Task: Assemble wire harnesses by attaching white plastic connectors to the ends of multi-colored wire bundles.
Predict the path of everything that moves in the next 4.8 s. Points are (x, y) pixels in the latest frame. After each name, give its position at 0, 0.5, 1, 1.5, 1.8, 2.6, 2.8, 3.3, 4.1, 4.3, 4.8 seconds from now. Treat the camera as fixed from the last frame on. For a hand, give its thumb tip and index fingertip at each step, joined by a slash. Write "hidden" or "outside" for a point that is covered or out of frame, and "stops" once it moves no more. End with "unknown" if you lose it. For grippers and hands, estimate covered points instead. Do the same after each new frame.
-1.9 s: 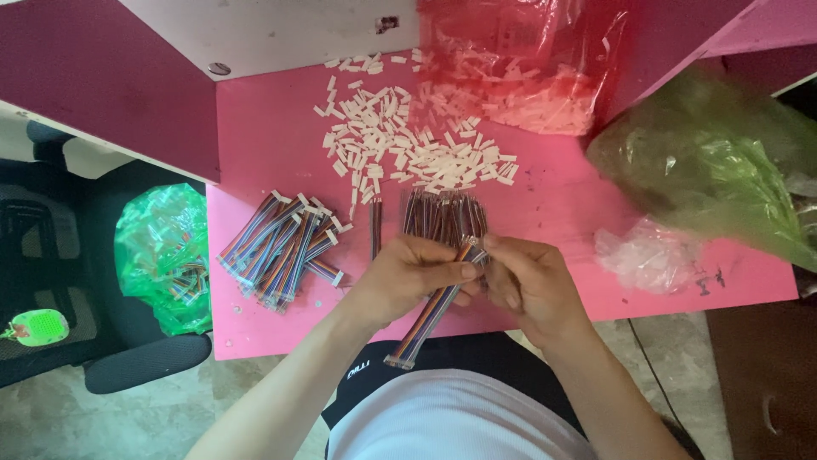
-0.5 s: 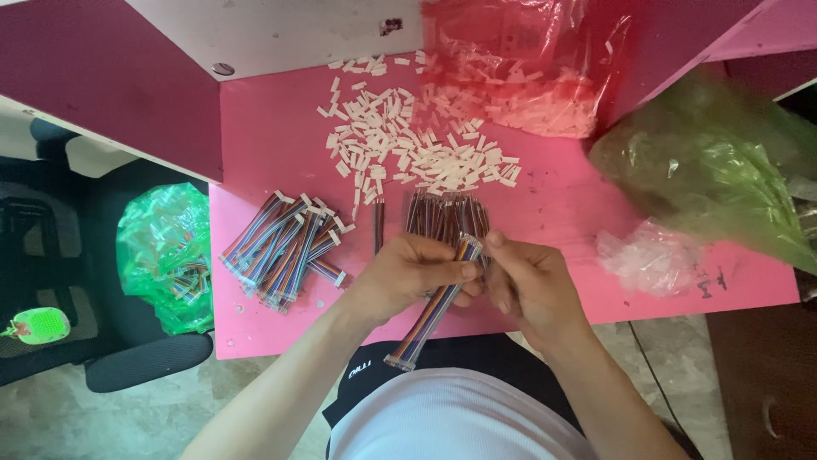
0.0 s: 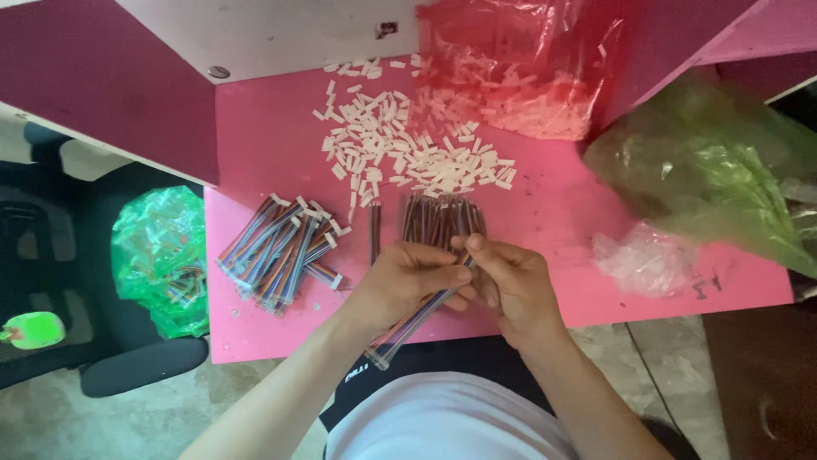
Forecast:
multi-colored wire bundle: (424, 310) (428, 300) (427, 293) (425, 291) (420, 294) (418, 303) (412, 304) stops
white plastic connector: hidden hidden hidden (483, 230) (475, 256) (469, 264) (481, 269) stops
left hand: (466, 269)/(475, 274) (467, 259)/(474, 269) (469, 254)/(475, 268) (466, 258)/(476, 263) (461, 270)/(469, 277) (464, 288)/(470, 293) (462, 289)/(465, 295) (461, 288)/(465, 294) (458, 290)/(461, 299) (458, 288)/(461, 294) (457, 285)/(461, 292)
right hand: (479, 240)/(460, 245) (484, 240)/(464, 245) (490, 240)/(468, 244) (491, 241)/(475, 227) (484, 272)/(467, 267) (487, 272)/(469, 264) (496, 271)/(479, 263) (497, 272)/(479, 266) stops

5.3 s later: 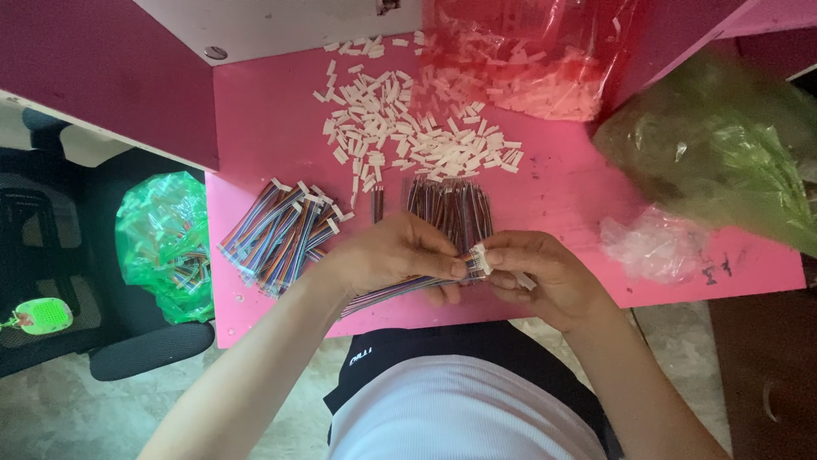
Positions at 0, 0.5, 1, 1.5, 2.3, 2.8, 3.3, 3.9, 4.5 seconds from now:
multi-colored wire bundle: (408, 285) (418, 293) (416, 297) (398, 267) (401, 282) stops
white plastic connector: (481, 258) (476, 248) (471, 237) (466, 227) (473, 254) (469, 253) (471, 257) stops
left hand: (460, 275)/(461, 280) (469, 254)/(476, 262) (468, 257)/(476, 269) (445, 236)/(453, 242) (451, 265)/(456, 274) (453, 265)/(454, 276) (452, 270)/(454, 277) (456, 268)/(456, 276) (455, 270)/(449, 278)
right hand: (494, 257)/(479, 256) (487, 234)/(471, 239) (482, 240)/(467, 243) (489, 226)/(475, 205) (491, 253)/(474, 247) (484, 252)/(471, 245) (490, 256)/(472, 246) (483, 257)/(469, 251) (473, 262)/(466, 254)

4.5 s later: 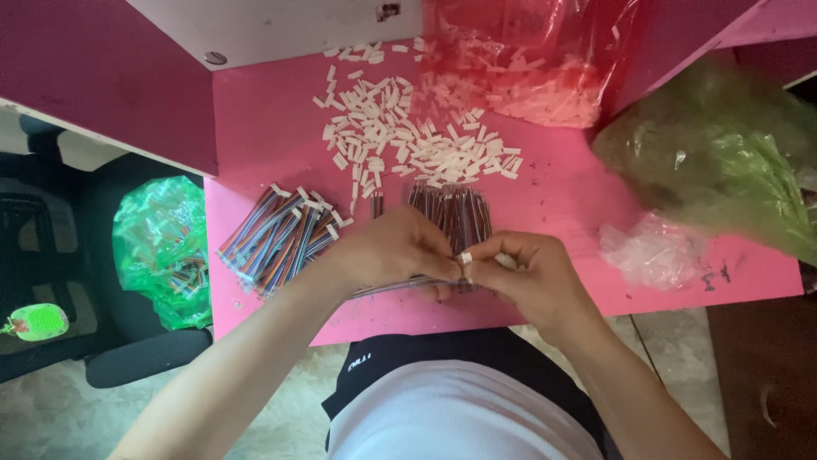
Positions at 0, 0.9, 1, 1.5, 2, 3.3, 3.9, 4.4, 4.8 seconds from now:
multi-colored wire bundle: (402, 284) (409, 277) (407, 279) (416, 276) (411, 283) (429, 250) (421, 258) (409, 254) (411, 264)
white plastic connector: (466, 263) (475, 254) (471, 254) (478, 252) (477, 256) (466, 245) (479, 243) stops
left hand: (456, 274)/(450, 282) (452, 255)/(459, 265) (452, 253)/(460, 267) (451, 247)/(458, 258) (448, 251)/(454, 264) (456, 254)/(448, 256) (460, 265)/(463, 241) (457, 267)/(456, 252) (463, 265)/(460, 254)
right hand: (473, 266)/(466, 259) (483, 253)/(473, 245) (483, 258)/(472, 251) (487, 253)/(477, 246) (487, 256)/(476, 251) (476, 252)/(469, 246) (489, 243)/(484, 239) (492, 238)/(484, 233) (488, 242)/(478, 238)

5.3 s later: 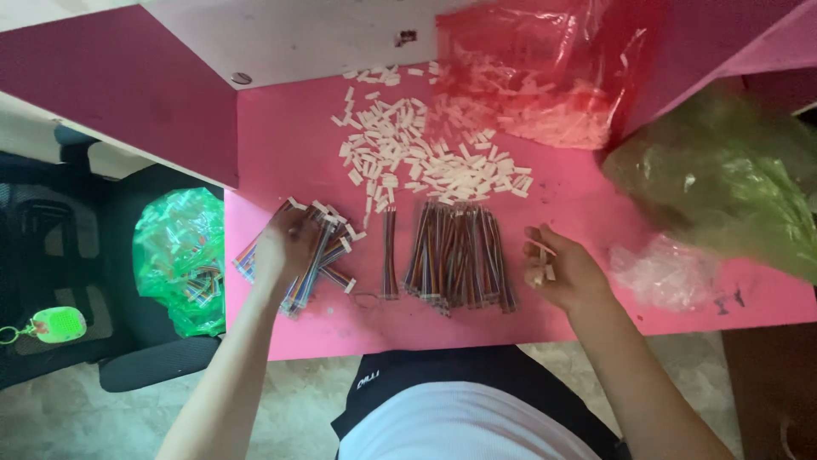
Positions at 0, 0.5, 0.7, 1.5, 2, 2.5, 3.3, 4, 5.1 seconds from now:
multi-colored wire bundle: (389, 253) hidden hidden hidden (356, 217) (389, 195) (360, 300) (359, 309) (352, 307)
handful of white plastic connectors: hidden hidden hidden (457, 143) (449, 194) (450, 272) (446, 286) (427, 291) (436, 290)
left hand: (316, 222)/(304, 212) (416, 259)/(399, 231) (414, 272)/(400, 243) (402, 287)/(378, 273) (339, 214)/(325, 201) (392, 244)/(403, 235) (379, 263)/(394, 259) (383, 274)/(395, 279) (379, 269)/(391, 272)
right hand: (539, 225)/(526, 233) (434, 156)/(447, 140) (403, 189)/(421, 134) (448, 109)/(446, 118) (444, 163)/(423, 166) (405, 244)/(413, 257) (422, 226)/(403, 256) (398, 228)/(392, 258) (403, 231)/(423, 269)

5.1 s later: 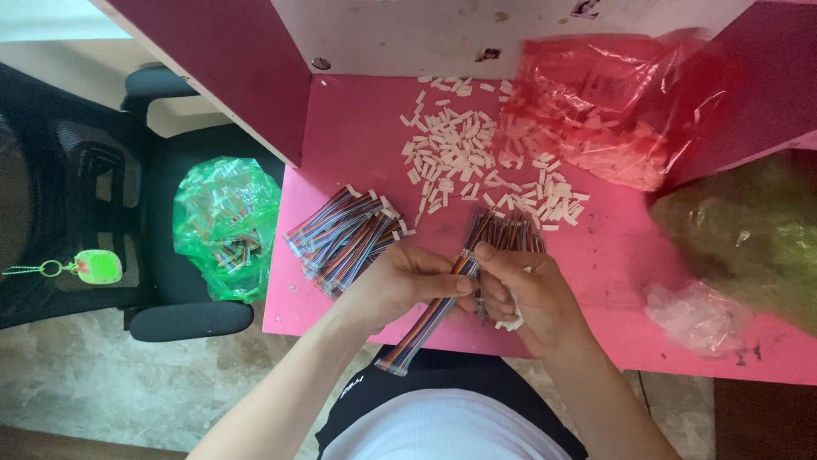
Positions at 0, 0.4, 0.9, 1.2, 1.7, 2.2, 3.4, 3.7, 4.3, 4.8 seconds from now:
multi-colored wire bundle: (429, 316) (430, 314) (432, 318) (428, 303) (452, 311) (415, 287) (398, 301) (394, 297) stops
handful of white plastic connectors: (513, 313) (520, 313) (513, 312) (508, 301) (502, 258) (489, 273) (515, 295) (521, 296) stops
white plastic connector: hidden hidden hidden hidden hidden (461, 238) (470, 269) stops
left hand: (467, 284)/(473, 288) (466, 279)/(470, 289) (472, 284)/(481, 289) (463, 262)/(471, 271) (478, 280)/(492, 281) (450, 249)/(463, 255) (458, 286)/(457, 297) stops
right hand: (487, 249)/(501, 289) (496, 253)/(500, 285) (486, 250)/(471, 268) (508, 236)/(496, 274) (503, 224)/(483, 224) (481, 227)/(456, 237) (487, 264)/(467, 260) stops

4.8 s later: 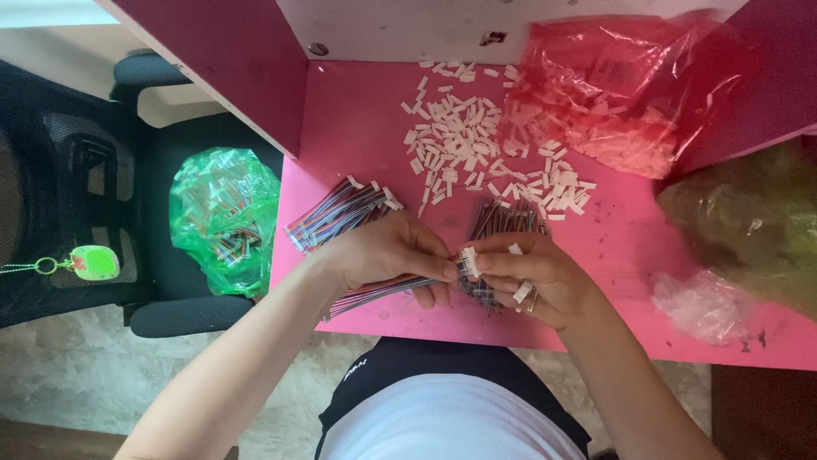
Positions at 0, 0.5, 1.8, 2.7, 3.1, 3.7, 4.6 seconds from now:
multi-colored wire bundle: (389, 286) (388, 280) (390, 285) (395, 296) (424, 264) (430, 262) (393, 255)
handful of white plastic connectors: (523, 289) (521, 287) (526, 294) (512, 284) (500, 291) stops
white plastic connector: (470, 262) (469, 262) (473, 271) (469, 262) (463, 265) (467, 258) (438, 237)
left hand: (455, 272)/(452, 284) (454, 271)/(448, 280) (459, 279)/(454, 289) (458, 271)/(462, 288) (456, 270)/(449, 286) (451, 269)/(442, 280) (430, 243)/(432, 243)
right hand: (486, 260)/(471, 251) (477, 264)/(468, 256) (486, 269)/(473, 263) (474, 266)/(470, 261) (467, 272)/(464, 267) (477, 260)/(470, 254) (481, 261)/(479, 252)

